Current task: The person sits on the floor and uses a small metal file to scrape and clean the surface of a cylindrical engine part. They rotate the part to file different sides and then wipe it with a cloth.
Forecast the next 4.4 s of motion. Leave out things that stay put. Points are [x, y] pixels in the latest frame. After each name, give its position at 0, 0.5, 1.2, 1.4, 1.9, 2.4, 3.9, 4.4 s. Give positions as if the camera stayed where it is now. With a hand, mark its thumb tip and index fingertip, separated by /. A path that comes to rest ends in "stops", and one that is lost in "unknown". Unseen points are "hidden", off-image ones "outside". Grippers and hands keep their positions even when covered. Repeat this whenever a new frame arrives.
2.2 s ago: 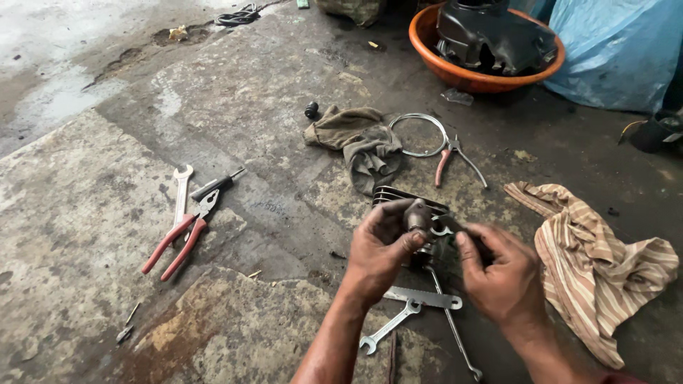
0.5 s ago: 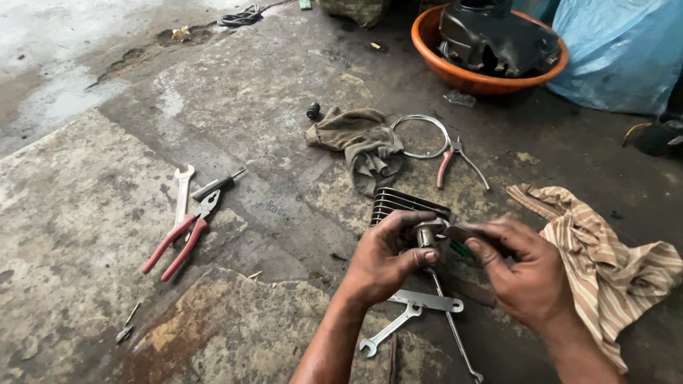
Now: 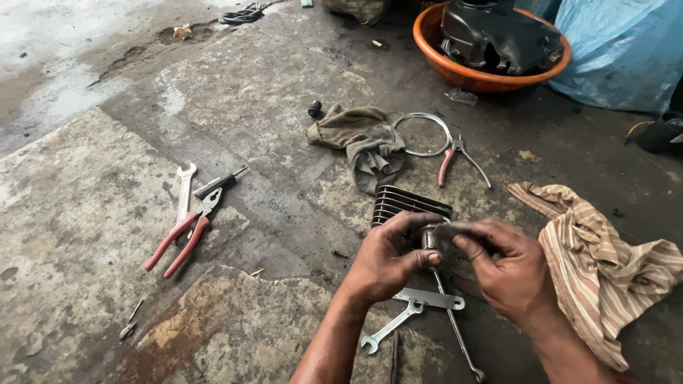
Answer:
small cylindrical flanged metal engine part: [430, 237] [436, 238] [431, 237] [433, 238] [410, 209] [429, 224] [425, 223] [430, 231]
small flat dark file: [448, 231] [449, 236] [477, 250] [473, 250] [454, 253] [445, 234] [447, 220] [452, 235]
left hand: [439, 259]/[441, 220] [445, 265]/[444, 225] [440, 253]/[445, 217] [444, 256]/[445, 219] [409, 219]/[405, 192] [433, 236]/[427, 213] [436, 243]/[417, 195] [442, 250]/[423, 197]
right hand: [459, 246]/[455, 237] [454, 248]/[446, 236] [453, 257]/[446, 236] [449, 246]/[448, 230] [447, 247]/[443, 245] [448, 229]/[448, 234] [464, 233]/[463, 220] [456, 243]/[447, 231]

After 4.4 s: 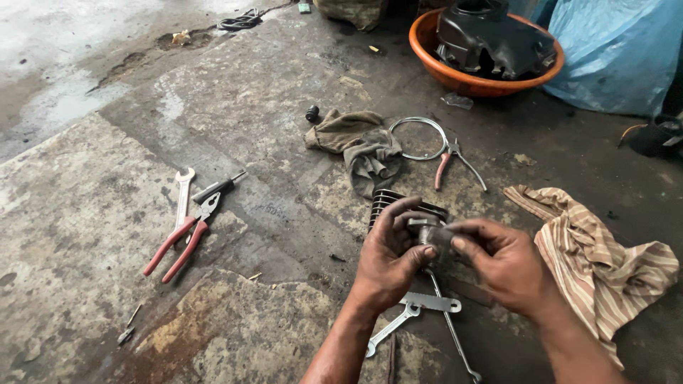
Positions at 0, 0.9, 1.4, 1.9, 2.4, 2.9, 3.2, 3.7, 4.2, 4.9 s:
small flat dark file: [448, 236] [446, 223] [449, 235] [446, 224] [460, 218] [439, 223] [433, 230] [437, 217] [436, 219] [483, 242]
left hand: [438, 251]/[419, 198] [439, 248]/[422, 195] [437, 252]/[425, 197] [438, 249]/[422, 191] [431, 239]/[417, 211] [426, 240]/[406, 190] [427, 240]/[409, 191] [433, 244]/[411, 188] [435, 249]/[416, 191] [429, 241]/[416, 204]
right hand: [452, 244]/[443, 232] [464, 231]/[461, 220] [463, 245]/[453, 233] [462, 231]/[458, 219] [476, 232]/[470, 219] [444, 238]/[445, 221] [438, 244]/[435, 222] [452, 232]/[449, 211] [451, 233]/[445, 217] [464, 248]/[473, 221]

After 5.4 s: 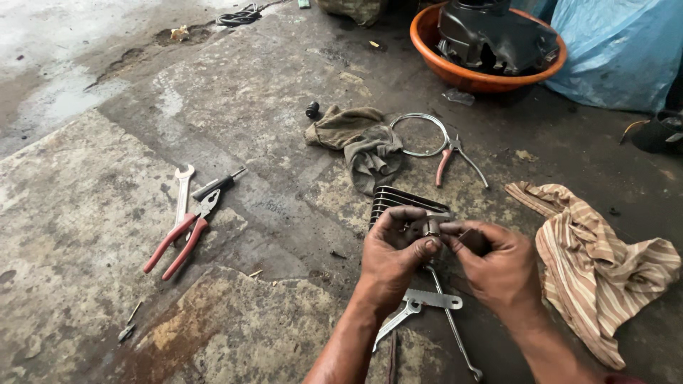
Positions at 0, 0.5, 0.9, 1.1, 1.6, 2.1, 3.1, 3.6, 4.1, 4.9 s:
small cylindrical flanged metal engine part: [431, 226] [396, 210] [421, 216] [419, 214] [417, 214] [432, 224] [425, 225] [441, 234] [399, 207] [434, 232]
small flat dark file: [470, 239] [460, 248] [466, 220] [460, 239] [444, 227] [454, 229] [481, 234] [494, 233] [563, 272] hidden
beige striped cloth: [593, 260] [593, 260] [593, 260] [593, 260] [593, 260] [593, 260] [593, 260] [593, 260] [596, 254] [427, 280]
left hand: [434, 242]/[423, 215] [391, 211]/[384, 201] [416, 225]/[407, 202] [414, 223]/[407, 200] [412, 223]/[408, 199] [433, 238]/[425, 210] [429, 240]/[421, 210] [452, 254]/[441, 223] [391, 210]/[389, 189] [434, 229]/[444, 229]
right hand: [453, 242]/[451, 230] [434, 247]/[453, 260] [472, 235]/[475, 228] [452, 244]/[456, 233] [448, 242]/[449, 232] [450, 237]/[454, 227] [462, 238]/[464, 231] [488, 240]/[493, 248] [562, 281]/[584, 279] [450, 249]/[449, 223]

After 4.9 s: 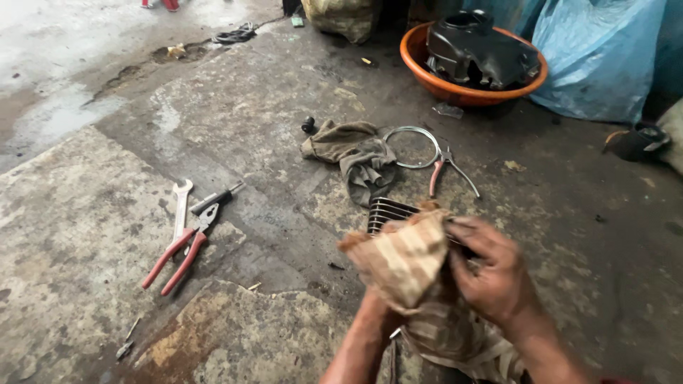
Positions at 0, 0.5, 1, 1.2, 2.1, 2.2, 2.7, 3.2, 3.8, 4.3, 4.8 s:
small cylindrical flanged metal engine part: [427, 238] [453, 255] [421, 247] [439, 256] [424, 227] [433, 231] [453, 260] hidden hidden [429, 234] [464, 274]
beige striped cloth: [422, 283] [510, 266] [473, 277] [483, 272] [466, 261] [476, 257] [506, 263] [469, 271] [464, 287] [493, 317] [493, 317]
left hand: [427, 235]/[437, 235] [454, 269]/[447, 248] [431, 246]/[430, 239] [457, 268]/[448, 248] [417, 232]/[424, 214] [428, 231]/[429, 200] [442, 246]/[435, 210] [482, 279]/[446, 212] [464, 272]/[431, 207] [421, 231]/[421, 206] [465, 281]/[462, 234]
right hand: [443, 254]/[441, 229] [521, 211]/[524, 203] [462, 253]/[462, 237] [470, 252]/[477, 235] [451, 263]/[442, 254] [459, 264]/[450, 254] [498, 214]/[484, 211] [456, 257]/[466, 239] [453, 258]/[458, 242] [493, 287]/[504, 260] [472, 243]/[446, 260]

